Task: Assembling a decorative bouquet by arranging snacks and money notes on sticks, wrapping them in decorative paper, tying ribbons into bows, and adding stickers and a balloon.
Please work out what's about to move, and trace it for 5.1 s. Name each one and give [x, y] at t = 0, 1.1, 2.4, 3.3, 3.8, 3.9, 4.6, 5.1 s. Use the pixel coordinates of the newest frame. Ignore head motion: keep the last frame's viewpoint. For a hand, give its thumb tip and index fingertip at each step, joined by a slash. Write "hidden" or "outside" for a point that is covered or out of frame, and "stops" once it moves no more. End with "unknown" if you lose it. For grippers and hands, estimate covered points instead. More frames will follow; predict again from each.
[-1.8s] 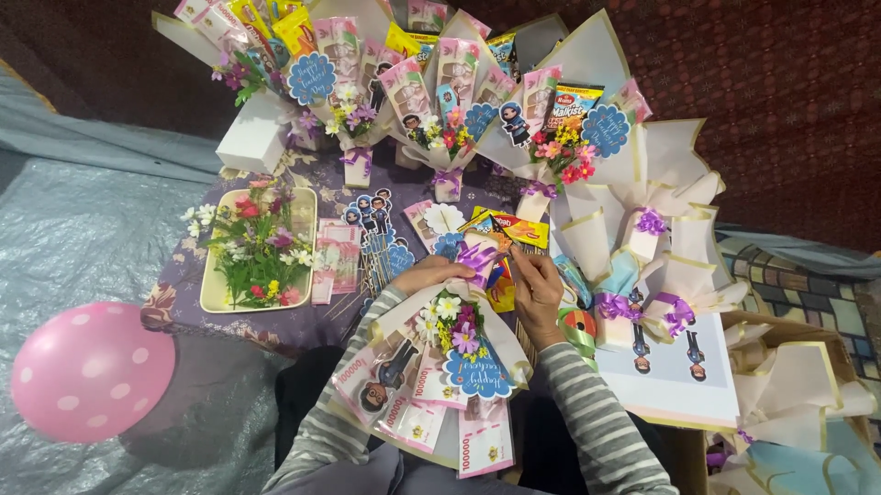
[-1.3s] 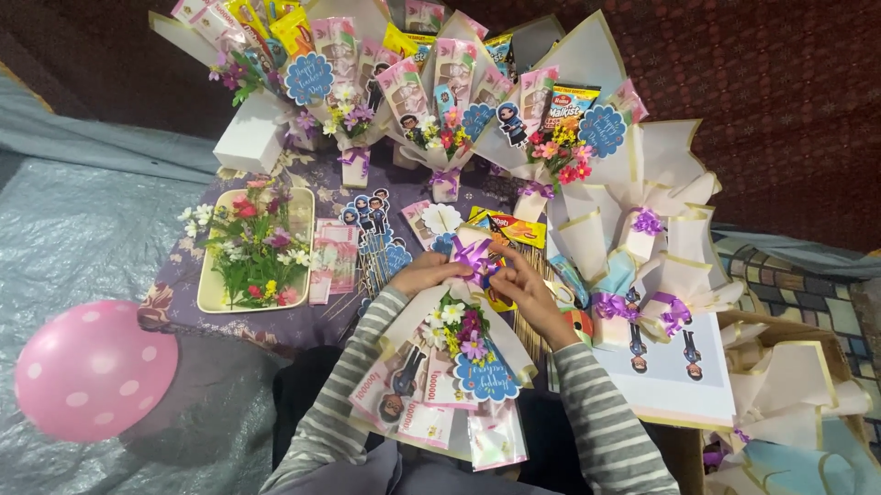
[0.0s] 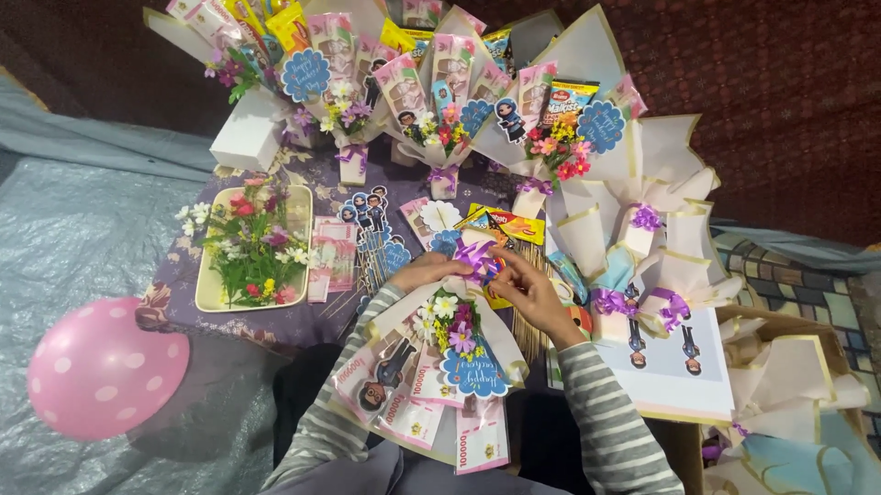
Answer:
money and flower bouquet with purple ribbon: [436, 352] [482, 349] [516, 369] [530, 370] [539, 367] [535, 365] [508, 356] [516, 362]
left hand: [466, 272]/[456, 284] [508, 281]/[501, 273] [552, 296]/[538, 303] [562, 303]/[547, 310] [573, 302]/[561, 299] [571, 302]/[562, 300] [559, 292]/[546, 299] [566, 300]/[549, 306]
right hand: [494, 289]/[493, 250] [546, 285]/[554, 252] [577, 307]/[579, 285] [613, 306]/[616, 289] [587, 315]/[602, 287] [587, 312]/[599, 286] [620, 308]/[630, 289] [589, 312]/[593, 289]

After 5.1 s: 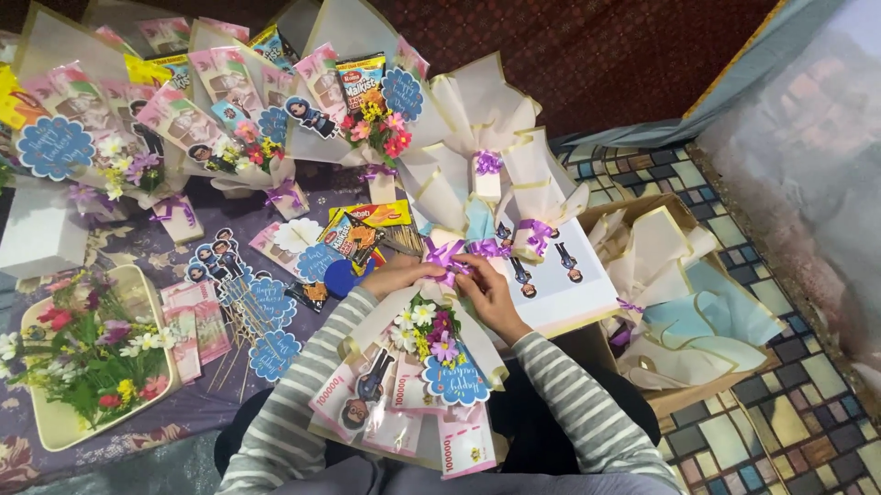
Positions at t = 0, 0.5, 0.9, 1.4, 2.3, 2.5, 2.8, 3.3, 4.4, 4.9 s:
left hand: [440, 273]/[431, 283] [443, 275]/[435, 288] [445, 275]/[441, 275] [445, 272]/[442, 273] [449, 267]/[447, 265] [445, 264]/[443, 269] [440, 265]/[438, 262] [439, 265]/[436, 260] [438, 270]/[433, 277] [439, 274]/[433, 279]
right hand: [459, 276]/[453, 255] [500, 257]/[501, 239] [462, 278]/[460, 259] [482, 262]/[483, 248] [464, 267]/[457, 250] [471, 263]/[465, 247] [500, 240]/[495, 226] [472, 257]/[459, 238] [464, 271]/[450, 255] [457, 272]/[450, 278]

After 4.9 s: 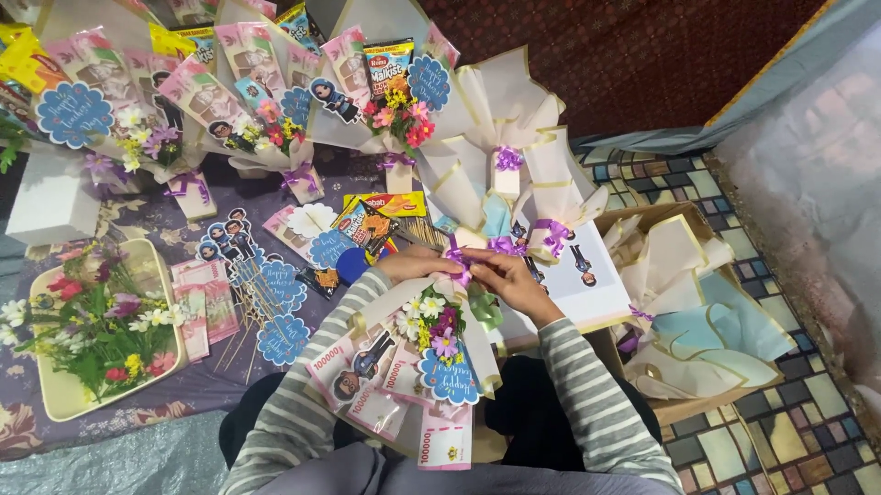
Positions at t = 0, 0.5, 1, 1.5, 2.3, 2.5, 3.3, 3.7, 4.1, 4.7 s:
money and flower bouquet with purple ribbon: [413, 344] [410, 345] [400, 347] [388, 352] [380, 355] [381, 353] [375, 354] [380, 357] [373, 353] [375, 352]
left hand: [454, 269]/[446, 274] [454, 267]/[445, 275] [445, 268]/[438, 277] [434, 268]/[425, 278] [421, 275]/[415, 280] [422, 276]/[416, 281] [420, 270]/[414, 279] [422, 276]/[415, 281] [420, 268]/[414, 279] [414, 275]/[407, 282]
right hand: [475, 267]/[468, 273] [476, 264]/[468, 246] [478, 257]/[472, 239] [475, 248]/[471, 230] [443, 273]/[426, 258] [443, 274]/[434, 258] [468, 257]/[463, 225] [446, 272]/[429, 256] [451, 262]/[443, 244] [445, 276]/[433, 251]

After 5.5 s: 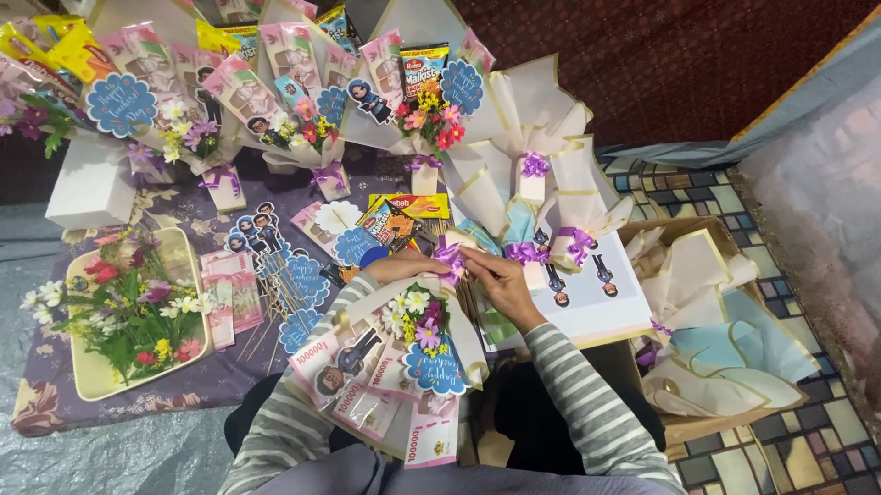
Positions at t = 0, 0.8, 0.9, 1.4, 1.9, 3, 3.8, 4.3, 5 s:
money and flower bouquet with purple ribbon: [398, 344] [394, 348] [394, 348] [391, 346] [391, 349] [393, 363] [390, 358] [404, 353] [415, 349]
right hand: [468, 266]/[460, 249] [476, 268]/[456, 258] [472, 272]/[454, 262] [501, 245]/[500, 225] [487, 254]/[470, 241] [461, 269]/[442, 262] [447, 264]/[448, 260] [472, 221]/[448, 223] [473, 239]/[468, 231]

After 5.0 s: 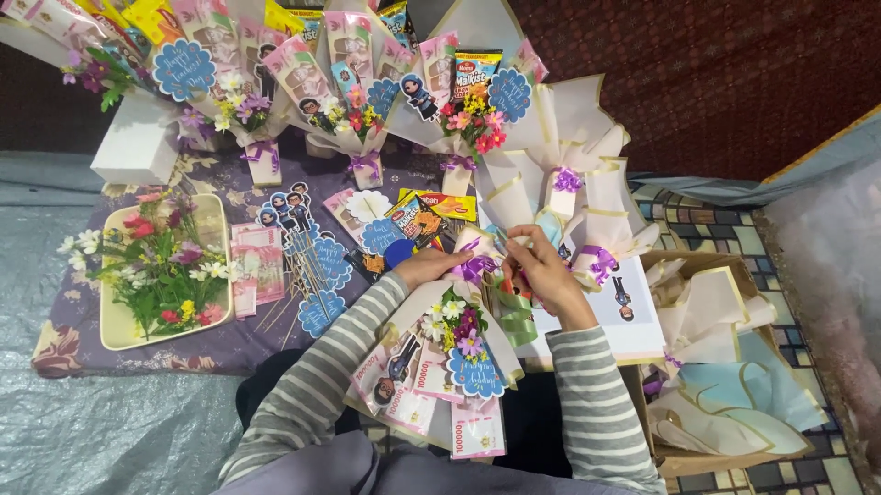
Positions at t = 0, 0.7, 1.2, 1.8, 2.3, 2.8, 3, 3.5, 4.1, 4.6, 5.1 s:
money and flower bouquet with purple ribbon: [439, 342] [436, 349] [427, 346] [423, 347] [414, 339] [417, 344] [413, 338] [416, 345] [406, 348] [397, 350] [395, 352]
left hand: [475, 259]/[460, 273] [466, 266]/[455, 278] [468, 265]/[455, 282] [467, 278]/[453, 285] [472, 269]/[465, 277] [464, 276]/[456, 283] [463, 267]/[454, 278] [466, 284]/[455, 292] [460, 289]/[447, 295] [451, 285]/[436, 292] [451, 289]/[434, 295]
right hand: [513, 242]/[508, 234] [491, 255]/[478, 244] [485, 267]/[471, 259] [485, 269]/[469, 260] [494, 277]/[476, 272] [484, 276]/[470, 275] [481, 272]/[467, 267] [512, 249]/[504, 228] [503, 265]/[484, 269] [488, 273]/[474, 266] [476, 275]/[460, 268]

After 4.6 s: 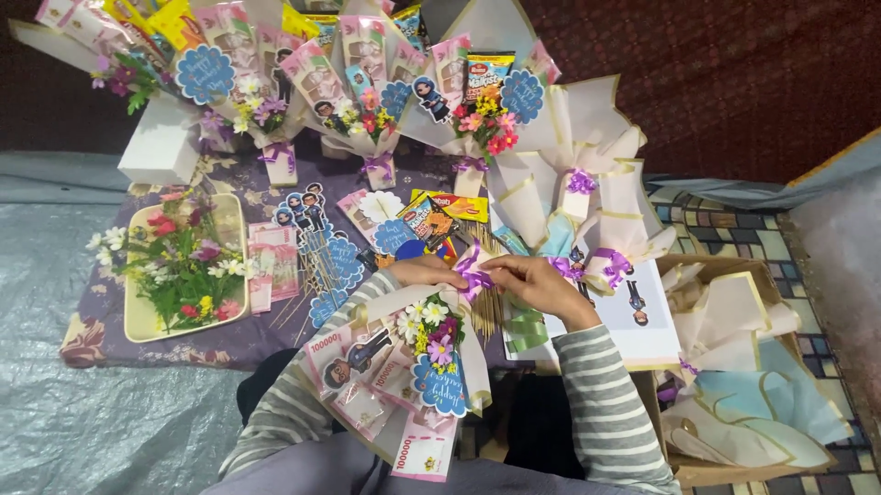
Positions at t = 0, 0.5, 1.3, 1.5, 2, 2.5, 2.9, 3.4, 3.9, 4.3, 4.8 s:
money and flower bouquet with purple ribbon: [406, 351] [404, 352] [406, 350] [404, 348] [399, 344] [396, 342] [393, 341] [398, 351] [391, 341] stops
right hand: [497, 274]/[482, 267] [485, 276]/[470, 269] [478, 280]/[460, 270] [473, 278]/[457, 268] [479, 268]/[461, 255] [500, 253]/[485, 233] [499, 259]/[491, 238] [479, 280]/[461, 265] [477, 267]/[458, 255] [487, 257]/[469, 239] [501, 255]/[490, 238]

